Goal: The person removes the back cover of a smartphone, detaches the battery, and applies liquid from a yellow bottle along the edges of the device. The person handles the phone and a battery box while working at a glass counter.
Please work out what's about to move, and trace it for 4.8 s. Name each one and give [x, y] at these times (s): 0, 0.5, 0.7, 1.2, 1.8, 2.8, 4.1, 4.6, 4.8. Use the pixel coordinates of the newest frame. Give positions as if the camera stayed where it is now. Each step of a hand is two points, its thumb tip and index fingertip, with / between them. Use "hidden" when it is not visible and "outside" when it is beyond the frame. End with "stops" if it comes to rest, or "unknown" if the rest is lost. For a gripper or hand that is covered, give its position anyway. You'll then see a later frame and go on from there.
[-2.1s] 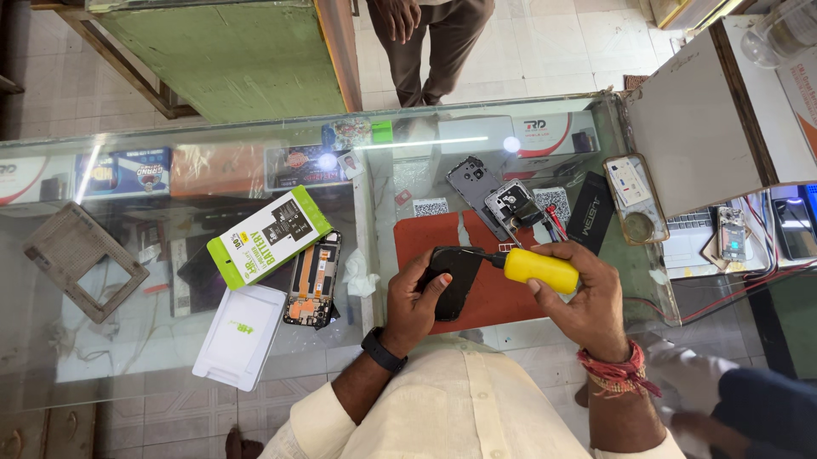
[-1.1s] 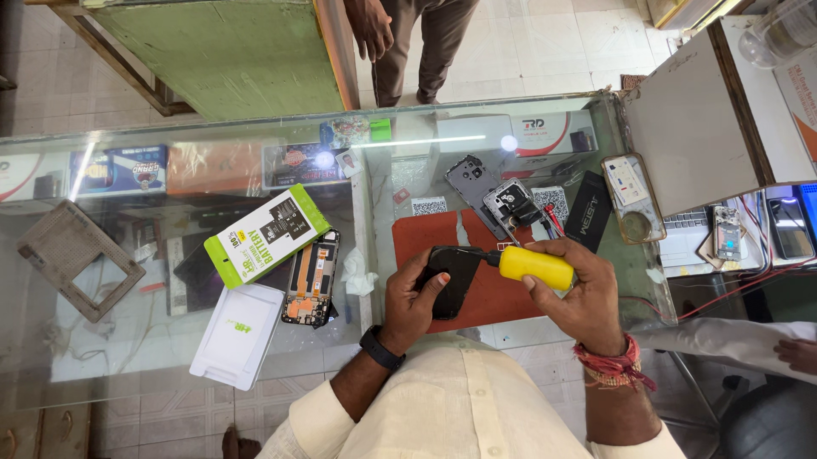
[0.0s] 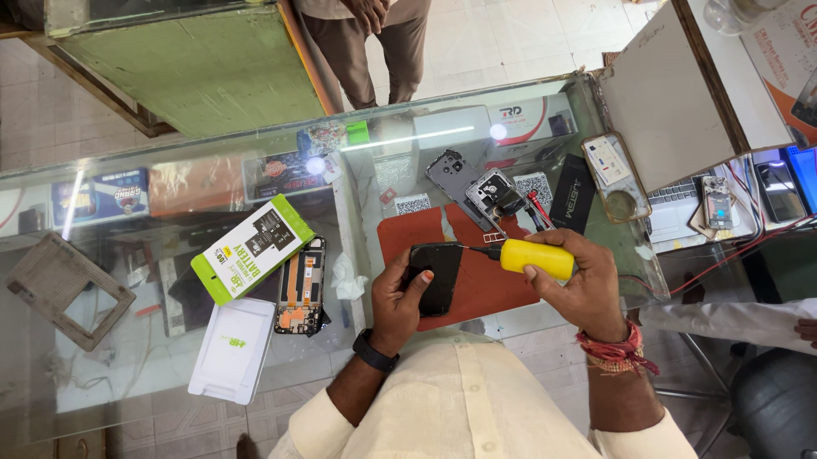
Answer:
black smartphone: [433, 277] [426, 255] [426, 256] [425, 255] [426, 254] [426, 255] [412, 253] stops
yellow squeeze bottle with needle tip: [535, 259] [504, 252] [491, 250] [482, 250] [479, 255] [490, 280] [505, 290] stops
left hand: [429, 274]/[423, 246] [412, 248]/[405, 230] [411, 248]/[405, 230] [412, 248]/[403, 229] [412, 248]/[403, 229] [411, 250]/[402, 232] [398, 252]/[387, 232] [400, 248]/[385, 229] [402, 252]/[389, 239]
right hand: [530, 267]/[532, 241] [500, 259]/[506, 236] [486, 256]/[492, 233] [475, 253]/[483, 230] [470, 263]/[484, 236] [479, 286]/[494, 263] [495, 302]/[512, 277] stops

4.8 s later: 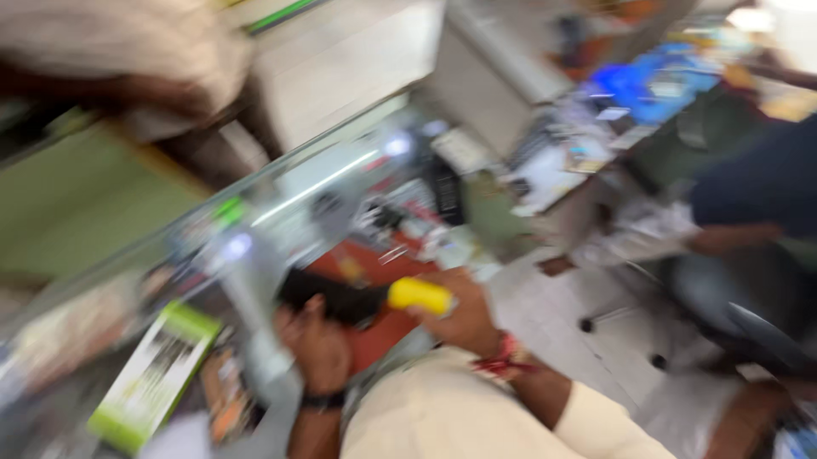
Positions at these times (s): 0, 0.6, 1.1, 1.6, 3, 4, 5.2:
yellow squeeze bottle with needle tip: [419, 297] [411, 289] [408, 288] [409, 290] [421, 297] [433, 307] [421, 269]
left hand: [318, 300]/[301, 293] [321, 295]/[302, 284] [320, 294]/[304, 284] [321, 294]/[303, 284] [320, 295]/[303, 284] [318, 299]/[297, 285] [328, 288]/[311, 276]
right hand: [413, 311]/[420, 279] [408, 298]/[408, 270] [405, 297]/[405, 269] [407, 300]/[407, 273] [416, 307]/[418, 280] [429, 317]/[432, 290] [430, 273]/[416, 260]

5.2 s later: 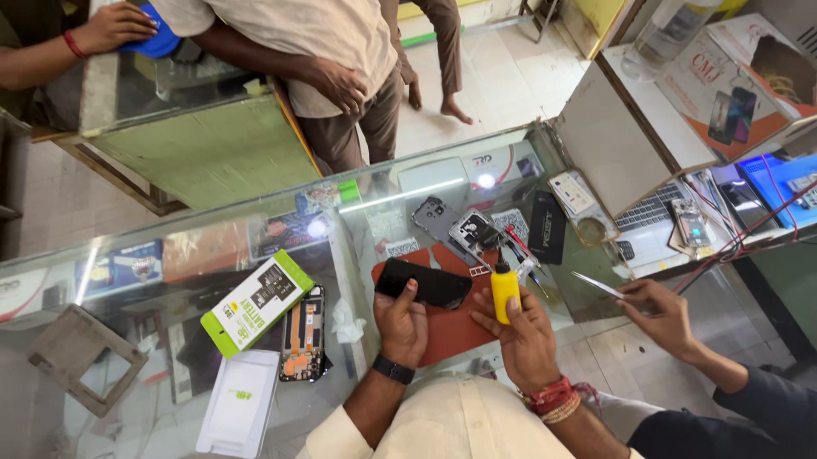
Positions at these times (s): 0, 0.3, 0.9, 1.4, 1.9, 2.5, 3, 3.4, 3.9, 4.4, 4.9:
black smartphone: [423, 283] [427, 308] [432, 311] [447, 308] [431, 305] [432, 303] [430, 304] [436, 298] stops
left hand: [414, 284]/[402, 268] [411, 317]/[404, 299] [420, 325]/[416, 313] [443, 309]/[443, 287] [430, 308]/[430, 286] [429, 307]/[428, 283] [427, 307]/[427, 283] [431, 306]/[432, 285] stops
right hand: [514, 301]/[502, 284] [511, 300]/[500, 284] [511, 317]/[517, 290] [505, 301]/[511, 278] [493, 295]/[494, 274] [494, 293]/[495, 274] [493, 295]/[495, 276] [500, 294]/[501, 275] [497, 293]/[501, 273] stops

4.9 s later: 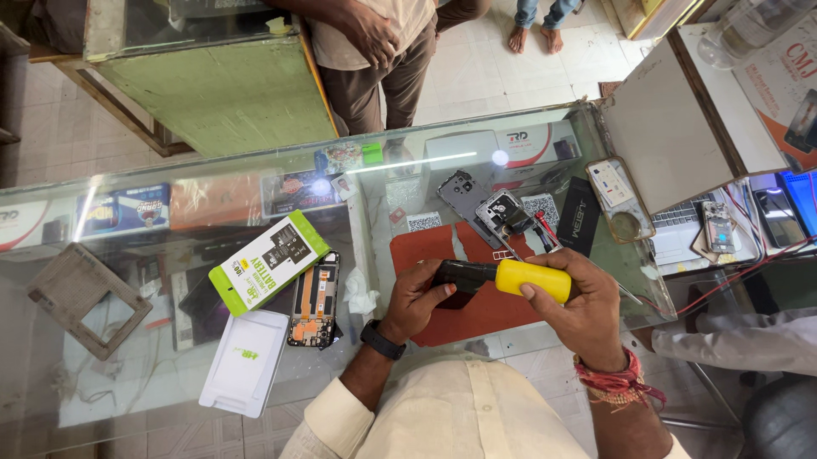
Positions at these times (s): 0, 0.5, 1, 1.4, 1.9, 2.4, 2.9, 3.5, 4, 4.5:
yellow squeeze bottle with needle tip: [531, 280] [542, 280] [554, 279] [562, 282] [564, 284] [562, 285] [556, 285] [561, 282] [537, 271] [490, 266]
left hand: [452, 287]/[458, 270] [454, 287]/[459, 271] [451, 286]/[457, 269] [450, 288]/[455, 270] [445, 286]/[449, 268] [444, 289]/[450, 271] [445, 288]/[449, 269] [444, 288]/[449, 267] [438, 260]/[434, 242] [432, 257]/[431, 239]
right hand: [526, 286]/[532, 265] [534, 283]/[542, 264] [549, 281]/[555, 262] [557, 283]/[562, 264] [562, 284]/[563, 269] [557, 284]/[560, 268] [550, 284]/[553, 266] [556, 282]/[558, 264] [532, 276]/[538, 256] [483, 271]/[498, 247]

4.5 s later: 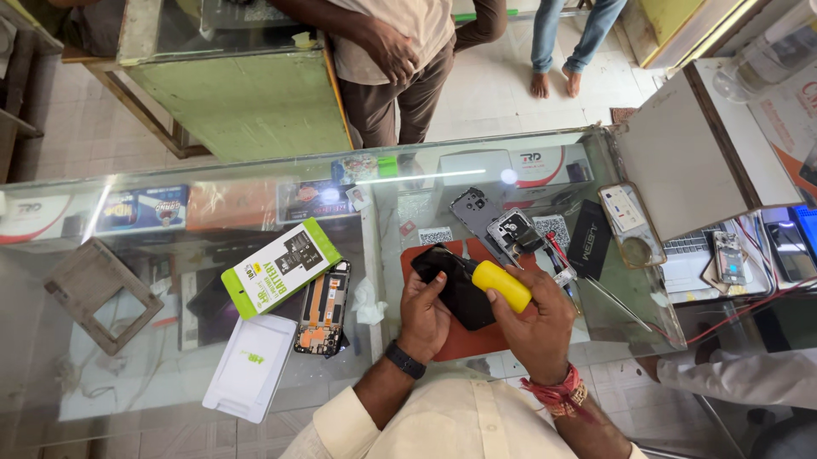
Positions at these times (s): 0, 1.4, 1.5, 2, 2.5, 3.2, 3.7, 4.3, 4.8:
yellow squeeze bottle with needle tip: [500, 286] [496, 285] [497, 285] [498, 285] [497, 284] [495, 291] [504, 299] [511, 308] [519, 319]
right hand: [493, 291]/[509, 267] [489, 290]/[506, 267] [490, 289]/[506, 265] [489, 289]/[506, 265] [489, 288]/[505, 265] [486, 294]/[505, 271] [494, 303]/[514, 282] [500, 314]/[521, 290] [508, 323]/[529, 300]

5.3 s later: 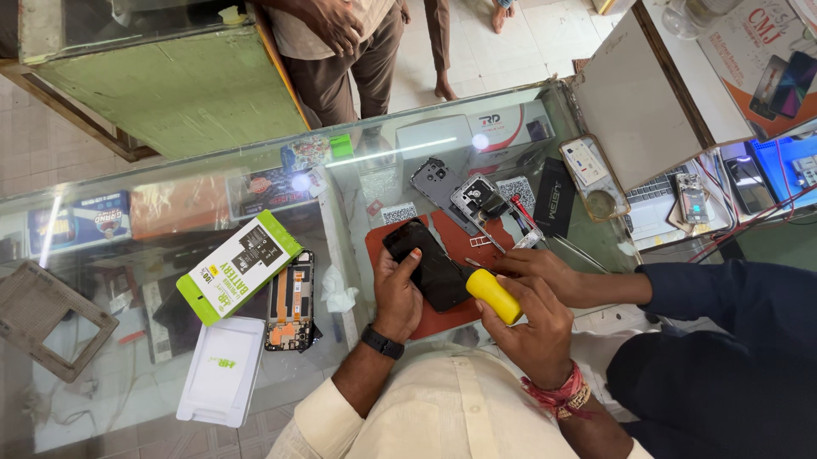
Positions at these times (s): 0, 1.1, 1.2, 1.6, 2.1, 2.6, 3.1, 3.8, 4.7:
yellow squeeze bottle with needle tip: [493, 296] [501, 297] [500, 299] [502, 308] [507, 316] [516, 327] [519, 326] [504, 337] [501, 336]
left hand: [417, 251]/[411, 235] [417, 249]/[412, 233] [417, 250]/[412, 233] [418, 252]/[412, 233] [419, 251]/[413, 234] [416, 250]/[412, 233] [408, 238]/[402, 223] [358, 229]/[407, 222] [361, 230]/[412, 223]
right hand: [480, 301]/[500, 275] [487, 303]/[508, 279] [488, 304]/[509, 282] [489, 314]/[512, 292] [495, 322]/[515, 298] [502, 334]/[523, 310] [506, 330]/[530, 311] [493, 344]/[511, 319] [490, 345]/[507, 317]

